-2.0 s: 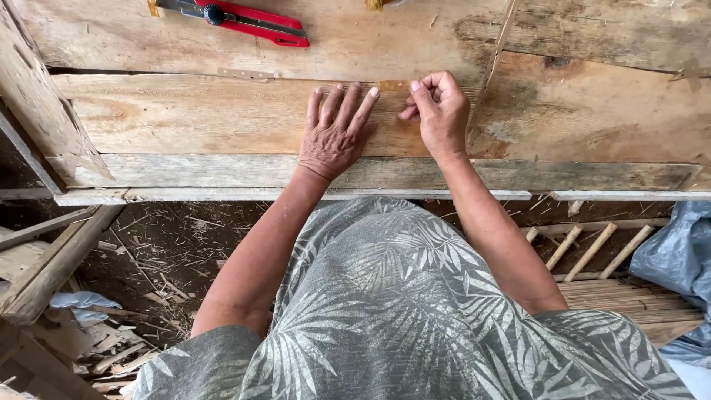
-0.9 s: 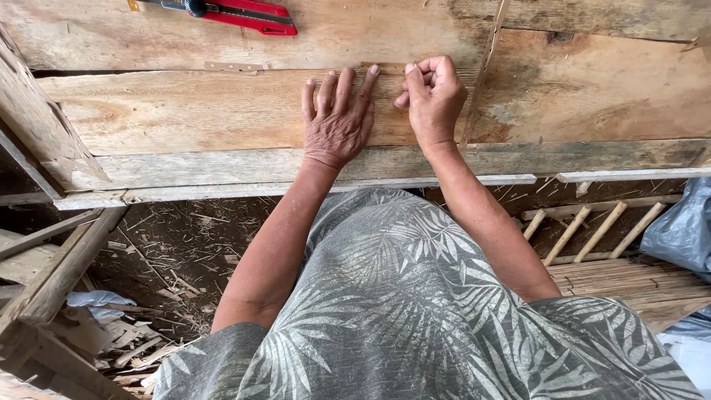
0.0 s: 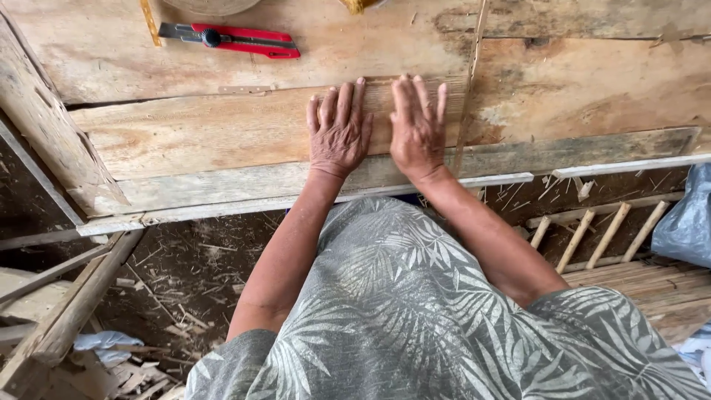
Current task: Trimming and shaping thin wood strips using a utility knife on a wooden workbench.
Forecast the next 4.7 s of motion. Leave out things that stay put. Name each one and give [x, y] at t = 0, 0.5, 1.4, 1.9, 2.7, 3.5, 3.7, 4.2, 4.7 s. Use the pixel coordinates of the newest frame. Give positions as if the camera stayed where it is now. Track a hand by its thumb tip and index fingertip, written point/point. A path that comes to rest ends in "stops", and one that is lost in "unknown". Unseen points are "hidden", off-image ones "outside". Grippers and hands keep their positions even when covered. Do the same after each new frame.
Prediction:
red utility knife: [234, 40] [234, 40] [234, 40] [234, 40] [234, 40] [234, 40] [234, 40] [234, 40] [257, 62]
left hand: [368, 115]/[363, 82] [366, 115]/[366, 81] [384, 123]/[375, 84] [340, 135]/[321, 99] [251, 141]/[224, 123] outside outside outside outside
right hand: [395, 107]/[396, 82] [369, 114]/[369, 84] [417, 113]/[419, 77] [383, 132]/[410, 86] [394, 130]/[409, 78] [421, 73]/[422, 50] [416, 26]/[407, 12] [272, 90]/[256, 67] [290, 78]/[276, 67]

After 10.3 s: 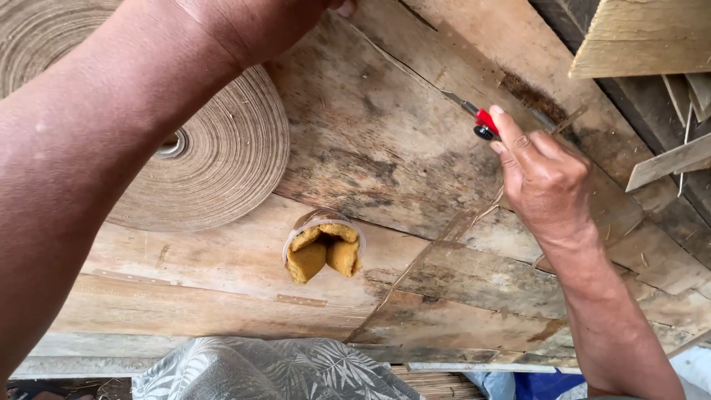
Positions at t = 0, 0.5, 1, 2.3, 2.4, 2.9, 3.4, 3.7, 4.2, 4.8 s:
red utility knife: [489, 122] [502, 142] [514, 155] [434, 87] [434, 94] [441, 82] [438, 83] [436, 85] [438, 79] [385, 62]
thin wood sliver: [394, 61] [394, 61] [394, 61] [394, 61] [394, 61] [394, 61] [394, 61] [394, 61] [394, 61] [368, 42]
right hand: [493, 142]/[499, 113] [504, 151]/[512, 127] [518, 169]/[533, 145] [424, 99]/[450, 65] [426, 99]/[447, 69] [422, 102]/[446, 69] [419, 101]/[442, 77] [421, 101]/[441, 77] [422, 97]/[438, 77] [389, 72]/[401, 59]

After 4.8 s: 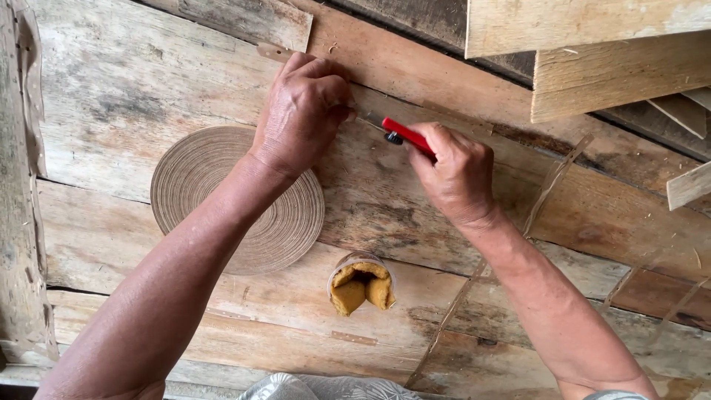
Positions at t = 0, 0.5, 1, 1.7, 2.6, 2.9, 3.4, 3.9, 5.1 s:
red utility knife: [404, 134] [403, 136] [402, 126] [471, 146] [496, 137] [491, 135] [492, 165] [497, 170] [510, 178]
thin wood sliver: [380, 129] [368, 125] [367, 125] [422, 157] [422, 157] [422, 157] [449, 158] [457, 158] [445, 145]
left hand: [352, 114]/[343, 110] [349, 108]/[350, 110] [350, 111]/[348, 106] [354, 111]/[361, 104] [374, 112]/[378, 114] [375, 119]/[386, 120] [403, 133]/[387, 133] [398, 131]/[387, 133] [390, 124]/[385, 131]
right hand: [410, 141]/[415, 131] [410, 139]/[411, 139] [412, 140]/[417, 138] [464, 157]/[465, 155] [481, 156]/[486, 147] [483, 155]/[490, 146] [504, 183]/[500, 155] [514, 182]/[501, 158] [527, 196]/[518, 171]

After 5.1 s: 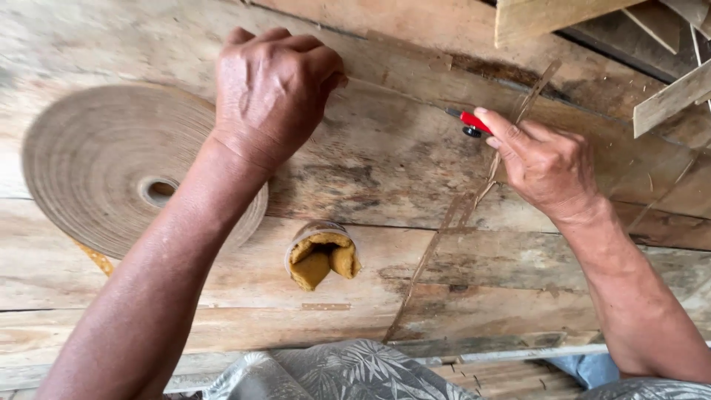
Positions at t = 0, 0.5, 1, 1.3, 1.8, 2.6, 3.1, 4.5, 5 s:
red utility knife: [475, 123] [501, 149] [511, 107] [530, 120] [544, 111] [480, 119] [469, 112] [499, 125] [513, 137]
thin wood sliver: [389, 92] [361, 192] hidden hidden hidden hidden hidden hidden hidden
left hand: [336, 71]/[330, 81] [246, 190]/[235, 193] [202, 334]/[205, 309] [384, 106]/[392, 61] [394, 86]/[366, 28] [382, 81]/[363, 46] [379, 83]/[364, 38] [373, 81]/[362, 46] unknown
right hand: [493, 141]/[483, 115] [495, 143]/[508, 146] [514, 127]/[517, 94] [535, 137]/[536, 103] [535, 127]/[549, 98] [493, 130]/[487, 105] [508, 118]/[473, 102] [514, 140]/[513, 118] [523, 148]/[522, 129]

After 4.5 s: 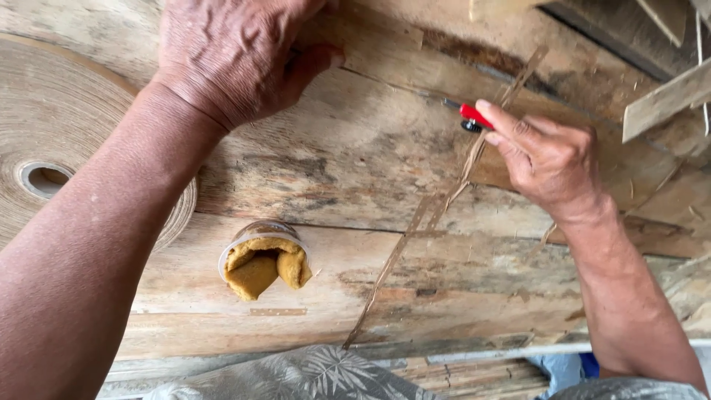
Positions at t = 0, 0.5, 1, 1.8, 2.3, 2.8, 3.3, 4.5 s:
red utility knife: [475, 117] [490, 131] [532, 162] [517, 196] [511, 186] [542, 175] [539, 163] [538, 173]
right hand: [491, 134]/[490, 110] [500, 143]/[500, 123] [538, 163]/[540, 144] [502, 200]/[508, 201] [501, 193]/[505, 198] [521, 181]/[521, 196] [519, 173]/[520, 182] [527, 189]/[527, 179]

